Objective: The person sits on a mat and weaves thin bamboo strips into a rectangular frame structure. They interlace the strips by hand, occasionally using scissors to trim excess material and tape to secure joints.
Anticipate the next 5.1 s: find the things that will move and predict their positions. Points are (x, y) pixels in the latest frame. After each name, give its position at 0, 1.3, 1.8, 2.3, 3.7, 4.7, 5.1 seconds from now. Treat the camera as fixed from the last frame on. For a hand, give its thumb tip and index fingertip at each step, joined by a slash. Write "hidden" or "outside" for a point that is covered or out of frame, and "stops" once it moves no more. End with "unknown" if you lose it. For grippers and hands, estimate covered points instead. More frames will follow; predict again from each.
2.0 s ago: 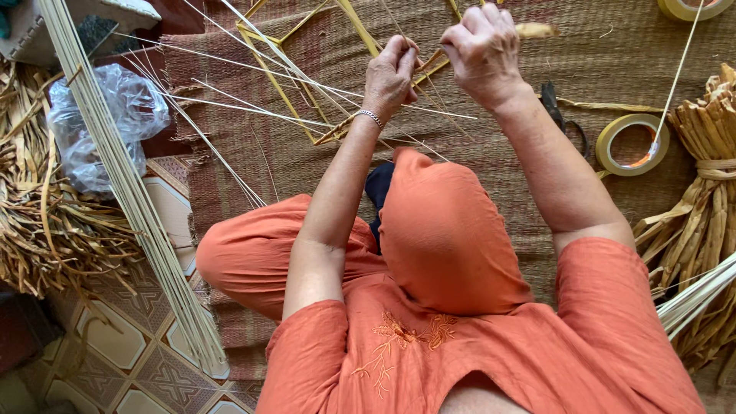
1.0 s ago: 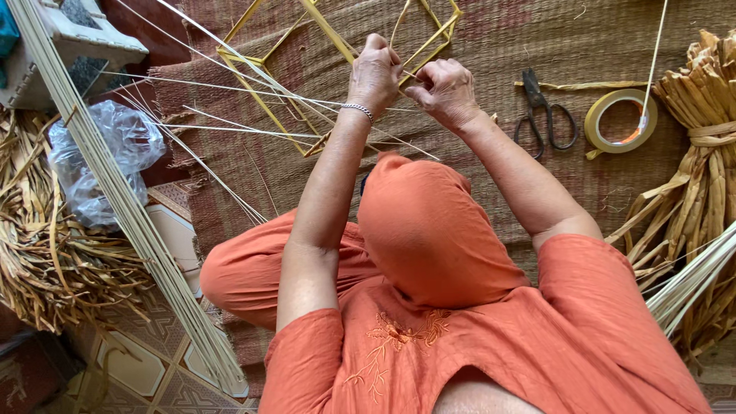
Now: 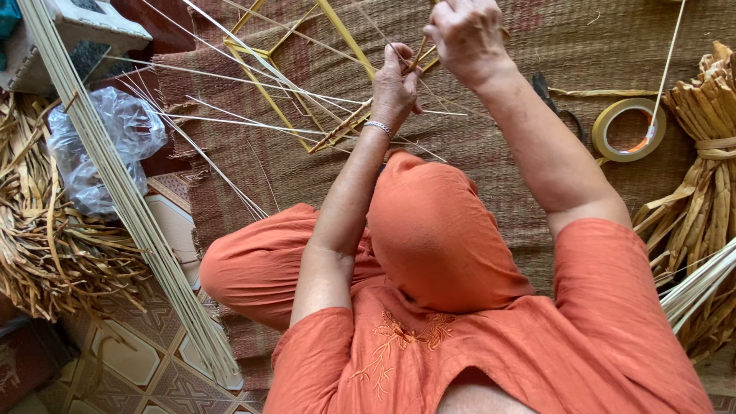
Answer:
yellow rectangular basket frame: (339, 48) (344, 44) (344, 46) (372, 50) (365, 33) (337, 43) (341, 41)
short dried tan fiber strip: (435, 48) (433, 47) (433, 56) (455, 49) (450, 52) (431, 53) (429, 39)
thin bamboo stick: (397, 52) (401, 50) (406, 52) (378, 77) (378, 77) hidden hidden
thin bamboo stick: hidden hidden (212, 172) (212, 172) (228, 168) (397, 26) (392, 15)
left hand: (420, 69)/(411, 50) (427, 68)/(418, 41) (427, 65)/(433, 61) (227, 125)/(218, 124) (231, 179)/(232, 179) (398, 15)/(397, 4) (410, 29)/(410, 30)
right hand: (431, 30)/(443, 29) (436, 28)/(442, 27) (436, 59)/(442, 52) (447, 67)/(447, 66) (455, 60)/(454, 60) (445, 57)/(449, 54) (434, 26)/(439, 28)

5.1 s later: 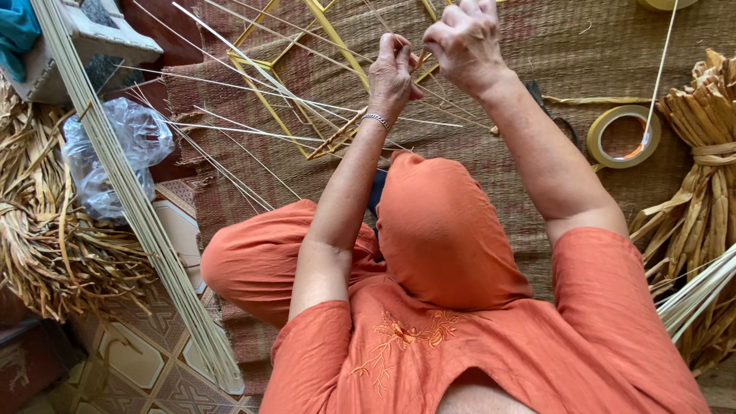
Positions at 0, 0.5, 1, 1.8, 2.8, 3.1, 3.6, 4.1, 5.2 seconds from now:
yellow rectangular basket frame: (343, 55) (347, 58) (348, 61) (347, 57) (347, 57) (346, 56) (350, 59) (365, 63) (362, 65)
short dried tan fiber strip: (425, 55) (432, 27) (430, 32) (427, 99) (436, 51) (438, 68) (440, 38) (444, 60) (440, 60)
thin bamboo stick: (391, 32) (402, 39) (406, 36) (397, 45) (411, 36) (417, 35) (425, 32) hidden hidden
thin bamboo stick: hidden hidden hidden hidden (217, 168) (217, 168) (217, 168) (217, 168) (238, 141)
left hand: (408, 45)/(408, 46) (423, 60)/(425, 55) (426, 69)/(425, 68) (426, 66)/(422, 64) (434, 67)/(435, 61) (432, 68)/(436, 69) (439, 63)/(444, 53) (426, 69)/(408, 34) (218, 138)/(222, 136)
right hand: (430, 43)/(435, 45) (448, 58)/(450, 55) (445, 91)/(447, 89) (434, 87)/(437, 90) (435, 24)/(446, 11) (447, 79)/(449, 71) (450, 24)/(451, 11) (448, 68)/(443, 67) (449, 67)/(448, 60)

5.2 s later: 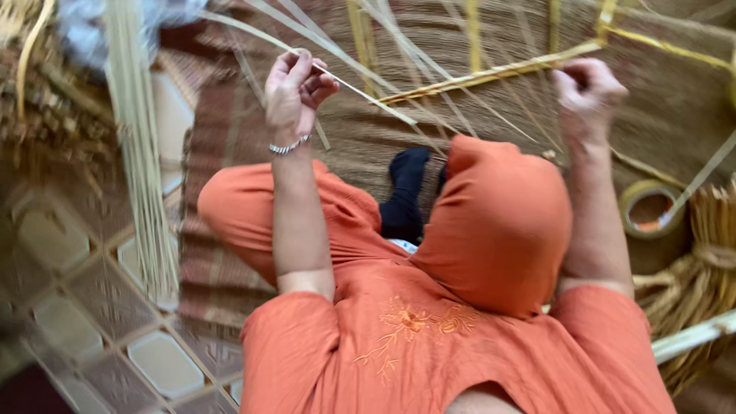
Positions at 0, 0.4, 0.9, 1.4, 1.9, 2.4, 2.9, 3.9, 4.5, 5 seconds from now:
yellow rectangular basket frame: (474, 37) (448, 20) (451, 11) (456, 15) (447, 22) (455, 17) (459, 15) outside outside (540, 5)
short dried tan fiber strip: (558, 63) (545, 61) (540, 58) (544, 48) (528, 46) (533, 73) (556, 57) (560, 45) (554, 39) (570, 49)
thin bamboo stick: (316, 67) outside (530, 19) (521, 36) (519, 27) (517, 24) (527, 32) (519, 6) outside outside
short bundle of pale bamboo sticks: (699, 336) (699, 336) (699, 336) (699, 336) (699, 336) (699, 336) (699, 336) (699, 336) (699, 336) outside
left hand: (300, 55)/(303, 54) outside (536, 33)/(536, 36) (542, 49)/(540, 40) (533, 55)/(535, 53) (535, 53)/(535, 45) (532, 59)/(547, 37) (541, 47)/(548, 40) (551, 48)/(552, 40) (578, 45)/(569, 43)
right hand: (563, 74)/(566, 67) (551, 71)/(552, 68) (551, 65)/(551, 66) (554, 32)/(555, 36) (537, 85)/(536, 83) (537, 80)/(546, 78) (564, 60)/(568, 63) (586, 50)/(591, 46) (686, 286)/(684, 285) (687, 304)/(682, 303)

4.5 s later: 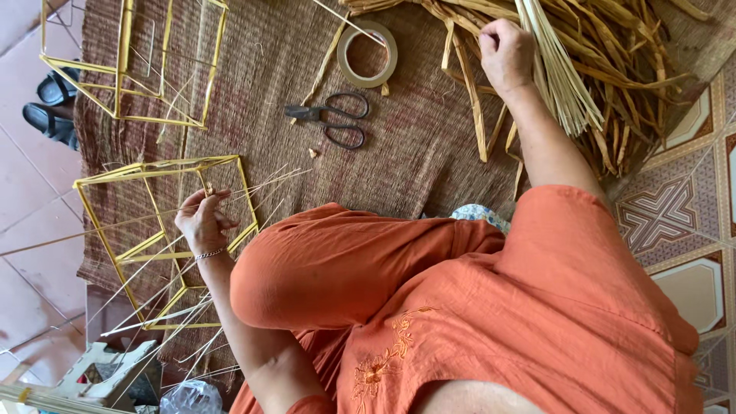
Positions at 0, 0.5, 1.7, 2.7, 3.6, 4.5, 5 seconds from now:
yellow rectangular basket frame: (167, 236) (166, 228) (165, 241) (190, 255) (184, 250) (243, 229) (234, 223)
long dried tan fiber strip: hidden (515, 19) (428, 68) (246, 172) (282, 189) (292, 170) (276, 165)
thin bamboo stick: (161, 212) (158, 212) (158, 211) (206, 198) (196, 204) hidden hidden
short bundle of pale bamboo sticks: (550, 46) (601, 58) (561, 64) stops
left hand: (214, 193)/(211, 189) (207, 184)/(208, 186) (204, 182)/(207, 183) (232, 188)/(237, 185) (226, 182)/(228, 182) (207, 391)/(204, 393) (284, 327)/(287, 329)
right hand: (487, 32)/(484, 36) (524, 16)/(519, 24) (438, 114)/(450, 119) (239, 187)/(239, 180) (233, 181)/(225, 178) (262, 168)/(270, 170) (261, 168)/(266, 167)

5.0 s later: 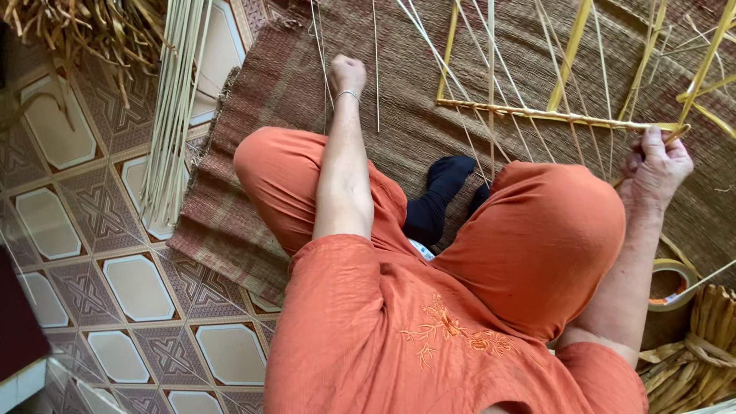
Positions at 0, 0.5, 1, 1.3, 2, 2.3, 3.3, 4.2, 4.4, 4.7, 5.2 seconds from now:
yellow rectangular basket frame: (563, 58) (569, 50) (573, 57) (560, 21) (580, 35) (575, 29) (581, 30) (584, 31) (573, 32) (567, 32) (575, 33)
long dried tan fiber strip: (650, 149) (657, 148) (634, 171) (627, 187) (649, 182) (633, 148) (595, 159) (685, 84) (703, 84) (685, 43) (662, 94)
thin bamboo stick: (322, 58) (334, 71) outside outside outside outside outside outside outside (720, 130) outside
left hand: (356, 76)/(352, 78) (326, 79)/(328, 81) outside (720, 32)/(732, 17) (672, 101)/(670, 87) (652, 104)/(657, 91) (655, 107)/(657, 104) (660, 111)/(671, 91) (651, 111)/(651, 101) (650, 115)/(651, 111) (658, 117)/(658, 115)
right hand: (653, 127)/(652, 134) (660, 119)/(659, 128) (664, 113)/(660, 123) (665, 113)/(662, 120) (686, 142)/(674, 128) (631, 149)/(634, 138) (639, 118)/(639, 108) (710, 55)/(717, 64) (724, 52)/outside outside (647, 135)/(673, 126)

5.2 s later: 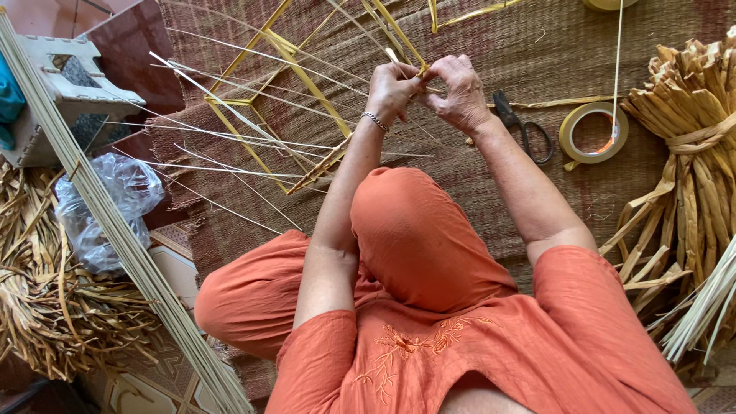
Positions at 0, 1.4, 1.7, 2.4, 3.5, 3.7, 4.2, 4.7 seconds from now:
long dried tan fiber strip: (403, 67) (438, 12) (385, 52) (470, 76) (429, 76) (436, 73) (423, 45) (426, 40)
left hand: (422, 76)/(422, 74) (422, 79)/(412, 57) (421, 74)/(421, 69) (422, 76)/(411, 63) (422, 68)/(424, 72) (424, 73)/(413, 62) (425, 69)/(422, 66) (429, 71)/(419, 69)
right hand: (419, 96)/(425, 79) (385, 26)/(391, 26) unknown

